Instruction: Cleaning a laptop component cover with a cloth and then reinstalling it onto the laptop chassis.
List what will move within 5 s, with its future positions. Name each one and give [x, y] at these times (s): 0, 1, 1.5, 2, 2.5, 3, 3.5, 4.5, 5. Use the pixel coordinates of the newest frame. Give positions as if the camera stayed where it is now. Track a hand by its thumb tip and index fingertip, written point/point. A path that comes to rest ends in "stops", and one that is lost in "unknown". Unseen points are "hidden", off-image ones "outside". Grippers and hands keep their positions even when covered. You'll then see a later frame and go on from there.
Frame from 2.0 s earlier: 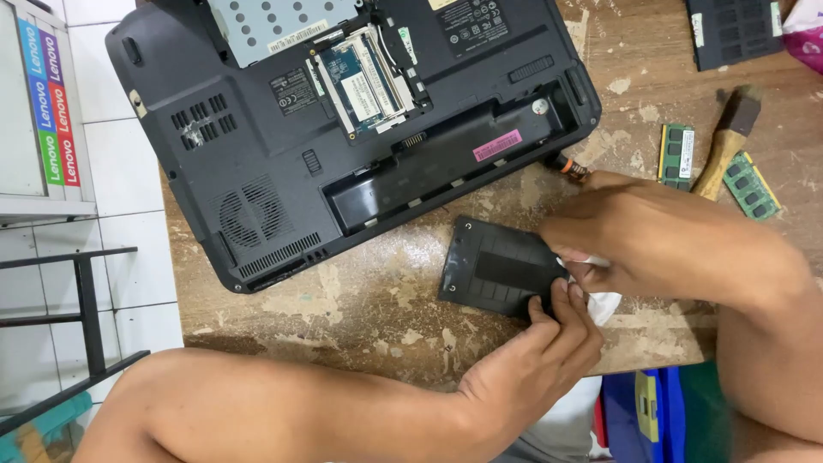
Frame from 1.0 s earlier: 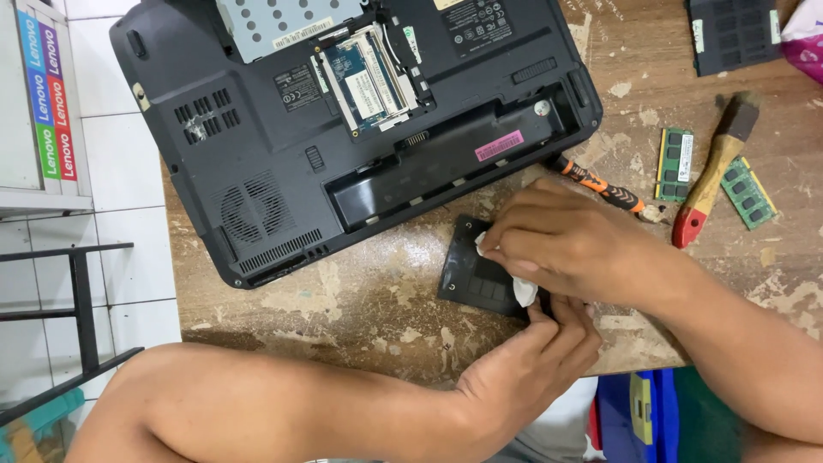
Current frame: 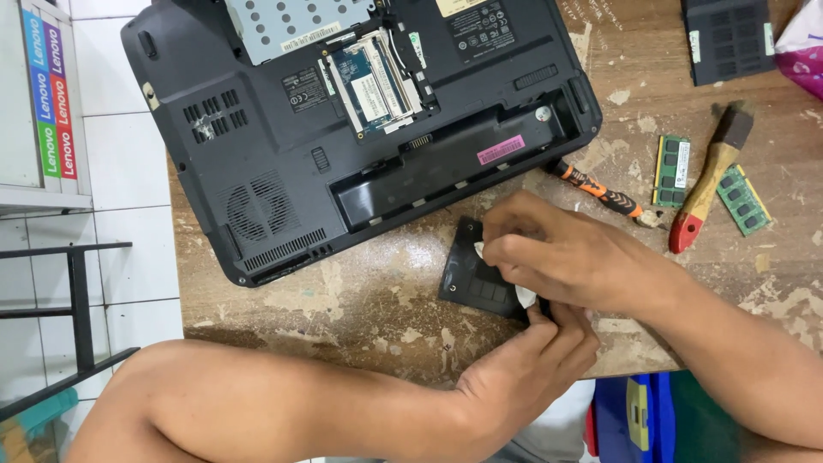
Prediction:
black rectangular plastic drive cover: [499, 273] [499, 273] [501, 271] [502, 271] [515, 275] [514, 274] [520, 286] stops
crumpled white cleaning cloth: [522, 289] [519, 284] [550, 288] [585, 286] [611, 290] [595, 259] [591, 253] [582, 241] [534, 234]
left hand: [556, 351]/[581, 318] [560, 353]/[578, 324] [558, 354]/[583, 323] [559, 351]/[588, 314] [573, 356]/[597, 306] [569, 357]/[607, 314] [574, 404]/[629, 316] [568, 403]/[604, 308] [567, 400]/[604, 309]
right hand: [503, 264]/[496, 250] [497, 255]/[501, 250] [527, 254]/[541, 264] [586, 266]/[587, 261] [613, 263]/[603, 261] [571, 232]/[573, 229] [519, 248]/[516, 245] [579, 249]/[586, 251] [544, 241]/[572, 256]

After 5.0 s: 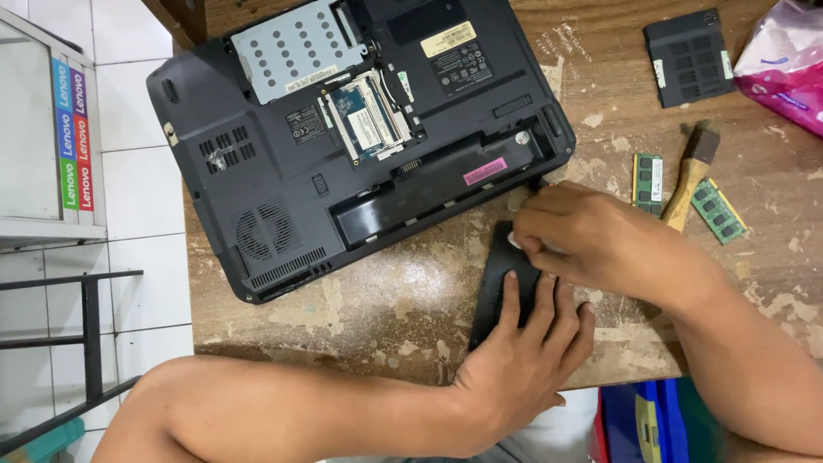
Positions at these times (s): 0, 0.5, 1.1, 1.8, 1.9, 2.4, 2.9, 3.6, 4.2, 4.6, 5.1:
crumpled white cleaning cloth: [516, 240] [498, 234] [528, 248] [528, 257] [527, 249] [524, 250] [500, 234] [487, 239] [546, 256] [546, 247] [547, 248]
left hand: [561, 404]/[588, 311] [559, 405]/[589, 312] [559, 403]/[588, 312] [561, 392]/[592, 312] [567, 383]/[591, 312] [564, 400]/[592, 310] [563, 403]/[592, 310] [565, 400]/[588, 307] [567, 398]/[585, 304] [572, 361]/[593, 304] [572, 363]/[582, 301]
right hand: [526, 247]/[550, 259] [506, 239]/[519, 247] [509, 247]/[517, 255] [504, 254]/[509, 258] [503, 246]/[513, 246] [507, 233]/[519, 242] [511, 238]/[525, 249] [501, 252]/[500, 248] [555, 250]/[545, 246] [549, 242]/[538, 233] [553, 262]/[536, 243]

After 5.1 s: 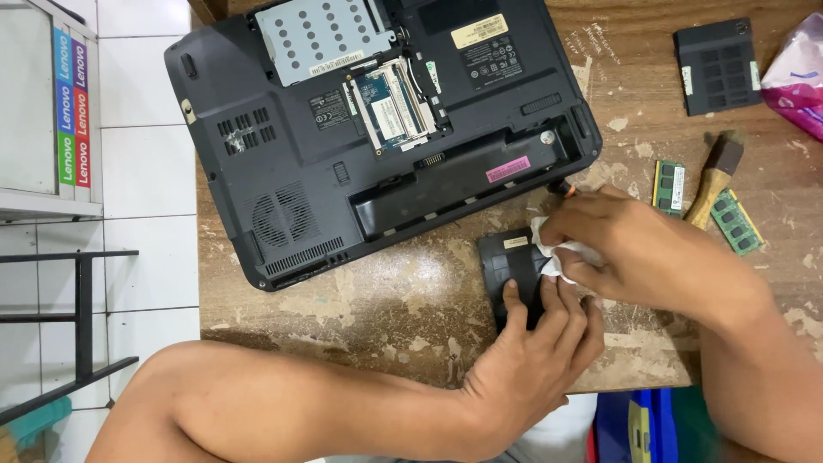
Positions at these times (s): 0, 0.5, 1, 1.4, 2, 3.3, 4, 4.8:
left hand: [574, 367]/[589, 305] [575, 371]/[589, 306] [575, 374]/[592, 308] [574, 389]/[591, 308] [566, 398]/[592, 311] [571, 369]/[592, 310] [571, 376]/[594, 310] [571, 377]/[596, 312]
right hand: [562, 265]/[546, 245] [540, 239]/[537, 234] [553, 209]/[553, 206] [544, 245]/[545, 233] [548, 258]/[530, 250] [552, 243]/[537, 232] [547, 238]/[538, 228] [559, 251]/[550, 239]

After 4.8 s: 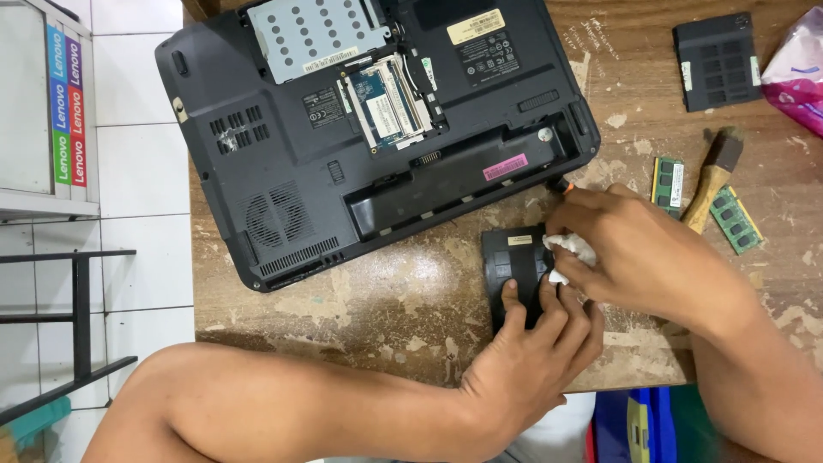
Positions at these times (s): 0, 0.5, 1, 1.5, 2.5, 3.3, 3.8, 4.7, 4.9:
crumpled white cleaning cloth: [568, 251] [561, 250] [544, 253] [550, 248] [599, 214] [557, 239] [541, 238] [572, 217] [578, 235]
left hand: [571, 376]/[596, 310] [565, 392]/[595, 310] [564, 398]/[593, 310] [562, 399]/[591, 309] [577, 358]/[602, 308] [578, 354]/[578, 316] [577, 351]/[576, 313] stops
right hand: [558, 249]/[550, 237] [552, 245]/[545, 232] [534, 251]/[525, 241] [539, 244]/[533, 228] [592, 205]/[588, 190] [555, 237]/[539, 218] [543, 249]/[544, 238] [571, 214]/[555, 189] [568, 229]/[552, 216]

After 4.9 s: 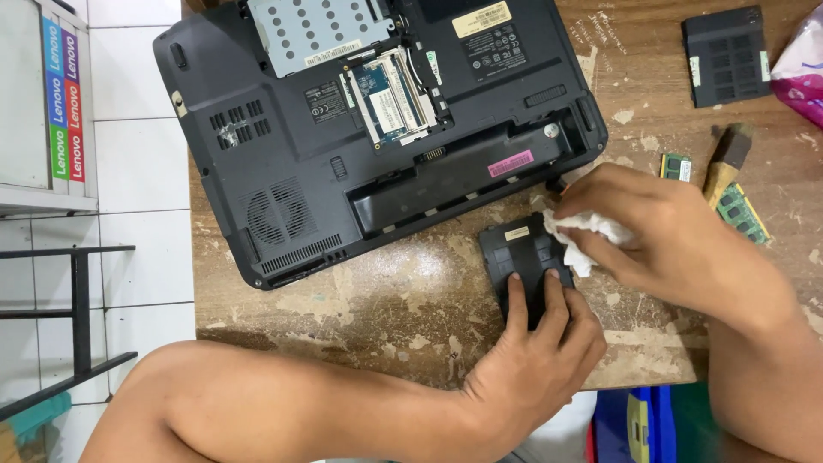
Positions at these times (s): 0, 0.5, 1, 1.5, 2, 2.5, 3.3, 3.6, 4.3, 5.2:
crumpled white cleaning cloth: [585, 235] [556, 249] [555, 249] [566, 260] [562, 259] [578, 268] [570, 254] [573, 262] [557, 253] [559, 260]
left hand: [580, 348]/[582, 312] [576, 357]/[583, 312] [566, 393]/[583, 312] [579, 348]/[583, 311] [564, 394]/[583, 309] [576, 352]/[584, 306] stops
right hand: [575, 230]/[558, 216] [537, 266]/[532, 244] [531, 268]/[531, 246] [548, 276]/[539, 256] [543, 278]/[541, 257] [582, 279]/[556, 264] [562, 262]/[548, 251] [573, 266]/[555, 263] [539, 252]/[547, 249] [541, 272]/[540, 263]

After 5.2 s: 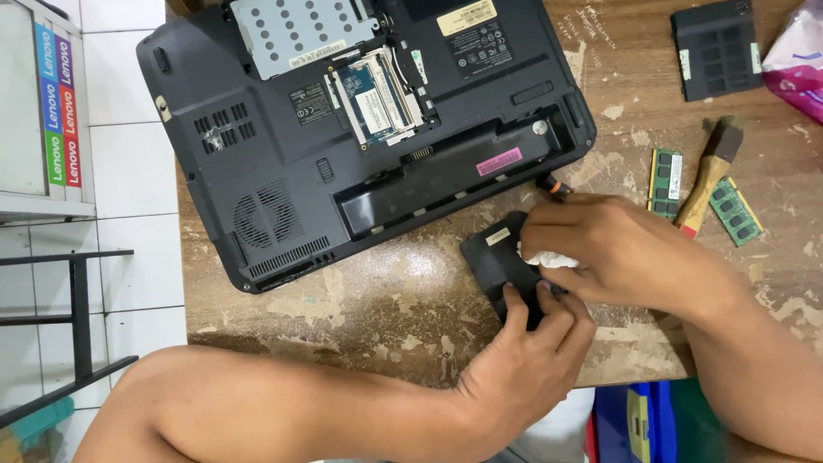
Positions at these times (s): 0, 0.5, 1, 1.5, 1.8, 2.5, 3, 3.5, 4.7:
crumpled white cleaning cloth: [549, 258] [550, 258] [569, 265] [574, 270] [578, 271] [555, 271] [557, 250] [548, 249] [575, 263]
right hand: [531, 270]/[530, 262] [541, 259]/[538, 251] [567, 271]/[561, 267] [577, 276]/[552, 273] [587, 282]/[560, 279] [556, 273]/[544, 270] [534, 251]/[545, 248] [529, 261]/[536, 250] [574, 267]/[564, 266]

